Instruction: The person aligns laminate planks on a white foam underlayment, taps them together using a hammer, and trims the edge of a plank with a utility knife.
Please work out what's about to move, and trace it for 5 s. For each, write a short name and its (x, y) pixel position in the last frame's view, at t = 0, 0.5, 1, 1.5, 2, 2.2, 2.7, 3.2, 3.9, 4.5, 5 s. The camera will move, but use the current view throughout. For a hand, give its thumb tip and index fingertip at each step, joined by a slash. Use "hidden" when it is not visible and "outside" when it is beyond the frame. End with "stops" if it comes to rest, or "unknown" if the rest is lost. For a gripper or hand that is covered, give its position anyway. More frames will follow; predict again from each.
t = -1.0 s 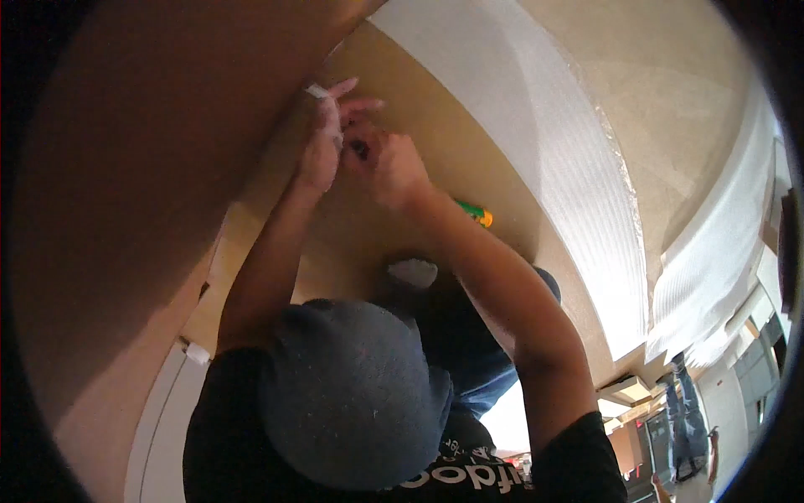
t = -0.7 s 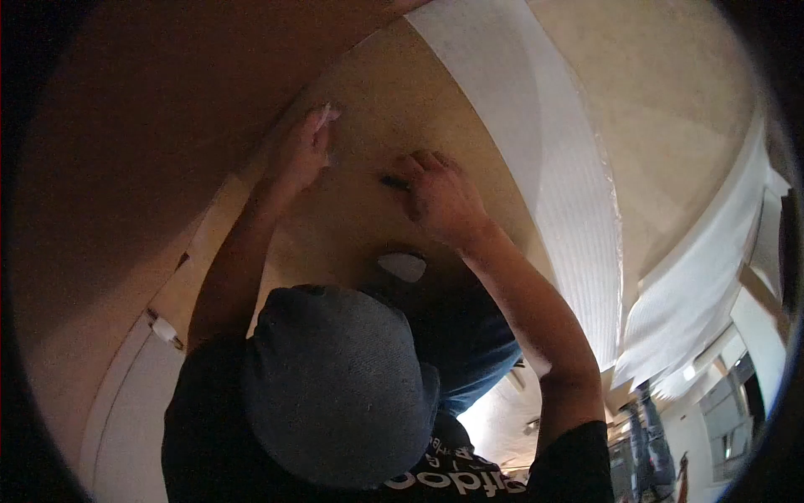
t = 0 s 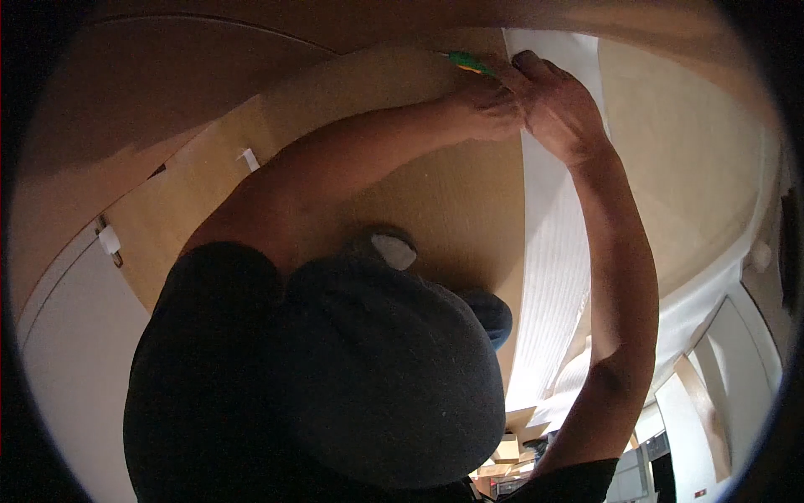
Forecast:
green and yellow utility knife: (472, 63) (464, 36) (513, 32) (541, 40) (564, 47) (558, 44) (546, 30) (571, 32) (525, 126) (378, 49) (326, 68)
left hand: (521, 115)/(528, 99) (532, 107)/(535, 97) (523, 101)/(510, 103) (536, 120)/(524, 113) (515, 112)/(507, 106) (484, 51)/(488, 69) (510, 37)/(528, 45) (531, 30)/(540, 42) (538, 118)/(537, 140) (351, 71)/(376, 41) (301, 84)/(322, 54)
right hand: (516, 99)/(496, 62) (499, 66)/(466, 34) (541, 58)/(526, 34) (558, 57)/(540, 35) (562, 55)/(537, 30) (562, 55)/(553, 27) (548, 29)/(556, 23) (548, 23)/(553, 26) (509, 176)/(532, 157) (486, 306)/(492, 298) (492, 306)/(494, 300)

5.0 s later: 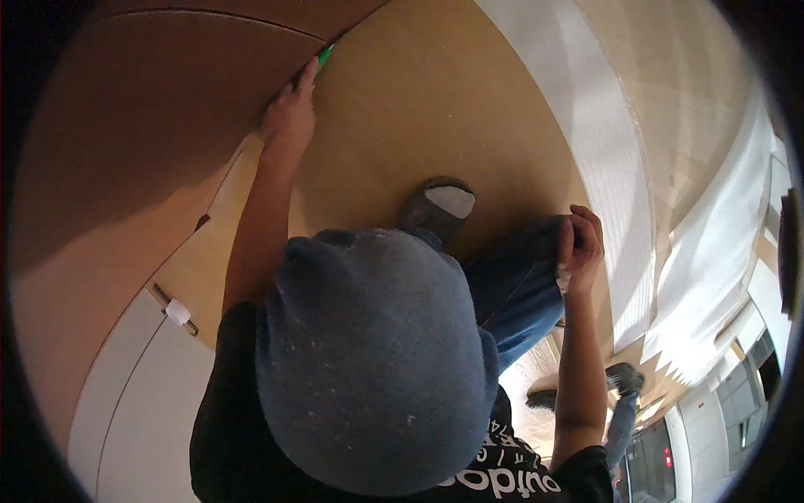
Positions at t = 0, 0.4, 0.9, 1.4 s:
green and yellow utility knife: (319, 63) (257, 152) (394, 172) hidden
left hand: (306, 92)/(312, 60) (259, 169)/(252, 141) (477, 31)/outside outside
right hand: (566, 223)/(566, 218) (570, 220)/(570, 215) (552, 201)/(554, 196) (569, 229)/(571, 226)

